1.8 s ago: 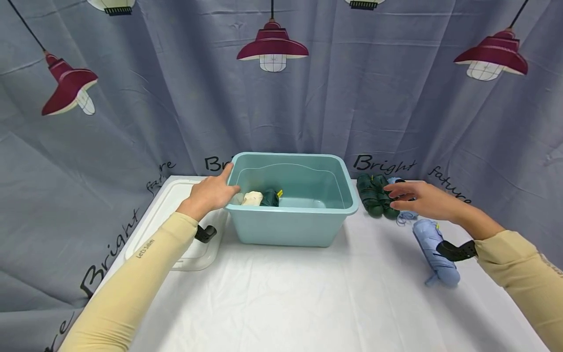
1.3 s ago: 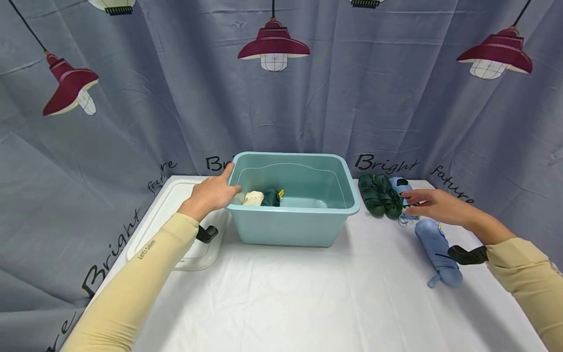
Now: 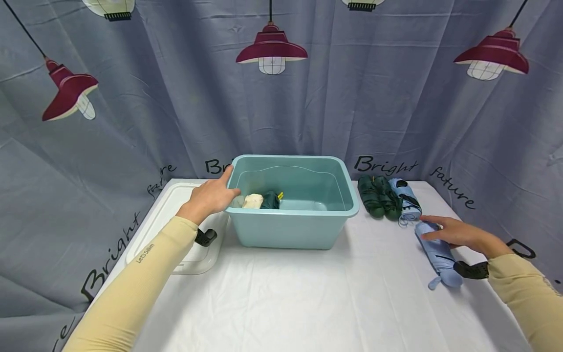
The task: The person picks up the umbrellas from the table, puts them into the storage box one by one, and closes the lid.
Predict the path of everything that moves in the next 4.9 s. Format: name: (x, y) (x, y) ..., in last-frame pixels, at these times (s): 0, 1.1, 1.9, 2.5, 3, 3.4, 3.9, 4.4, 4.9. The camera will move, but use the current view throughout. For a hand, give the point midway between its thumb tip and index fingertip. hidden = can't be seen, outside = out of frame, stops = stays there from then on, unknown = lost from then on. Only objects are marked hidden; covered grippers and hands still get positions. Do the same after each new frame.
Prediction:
light blue folded umbrella with yellow tag: (439, 254) (440, 256) (431, 248) (411, 232) (398, 212) (387, 199) (365, 187) (337, 181) (316, 186)
right hand: (429, 228) (430, 233) (424, 226) (404, 208) (391, 189) (381, 176) (358, 163) (330, 159) (311, 167)

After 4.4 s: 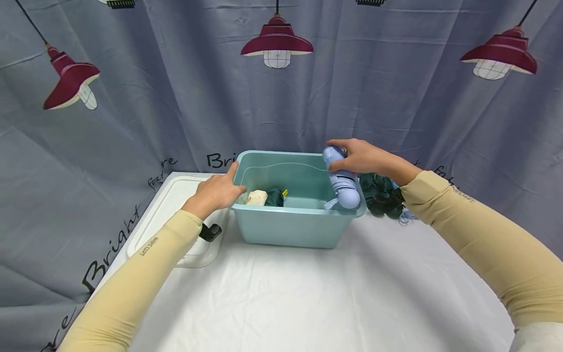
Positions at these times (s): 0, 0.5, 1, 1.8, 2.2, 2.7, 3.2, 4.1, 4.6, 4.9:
light blue folded umbrella with yellow tag: (341, 178) (320, 182) (309, 189) (298, 199) (294, 201) stops
right hand: (335, 156) (315, 163) (305, 175) (296, 197) (291, 200) (290, 202) (290, 198) (297, 182) (311, 174) (326, 169)

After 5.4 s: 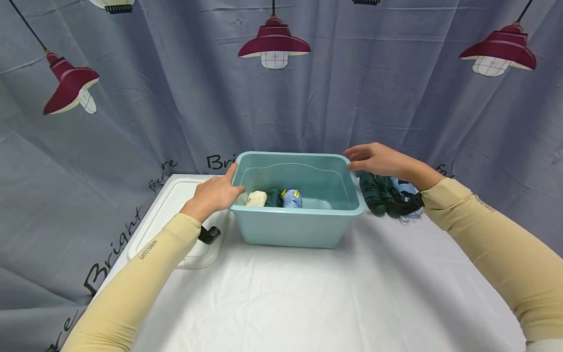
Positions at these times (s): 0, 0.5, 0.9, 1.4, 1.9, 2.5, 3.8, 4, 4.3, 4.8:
right hand: (352, 161) (377, 159) (393, 163) (403, 173) (409, 180) (412, 186) (419, 190) stops

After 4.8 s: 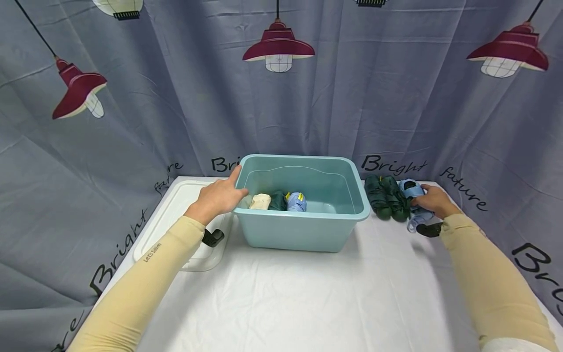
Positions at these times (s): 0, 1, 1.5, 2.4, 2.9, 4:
blue and black folded umbrella: (416, 199) (419, 189) (410, 182) (386, 177) (367, 176) (331, 187)
right hand: (428, 194) (428, 180) (417, 171) (390, 165) (367, 165) (330, 188)

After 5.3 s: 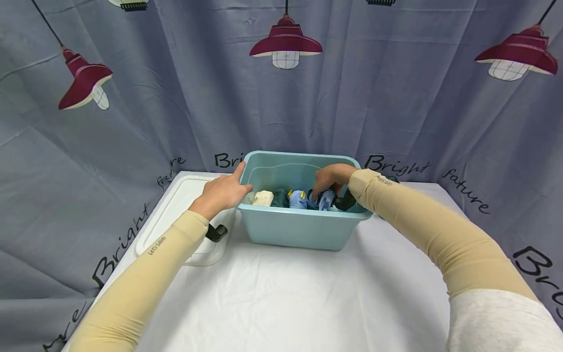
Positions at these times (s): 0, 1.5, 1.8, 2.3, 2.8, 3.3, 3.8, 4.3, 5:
right hand: (322, 198) (325, 206) (327, 203) (329, 184) (345, 170) (367, 162) (390, 162) (402, 169) (405, 179)

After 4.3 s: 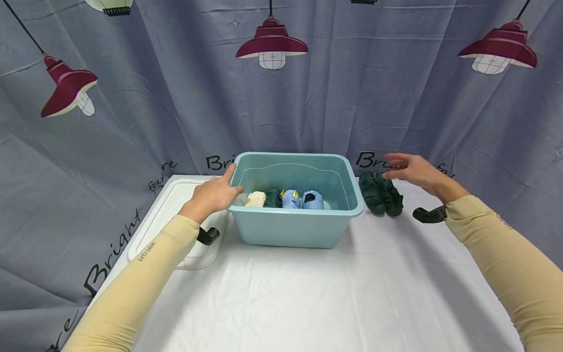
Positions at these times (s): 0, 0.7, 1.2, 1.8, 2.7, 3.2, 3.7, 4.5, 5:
dark green folded umbrella: (390, 195) (390, 195) (390, 195) (388, 194) (389, 195) (394, 195) (397, 191) (393, 184) (388, 180)
right hand: (390, 165) (394, 175) (395, 181) (393, 184) (396, 184) (403, 184) (405, 179) (400, 170) (391, 165)

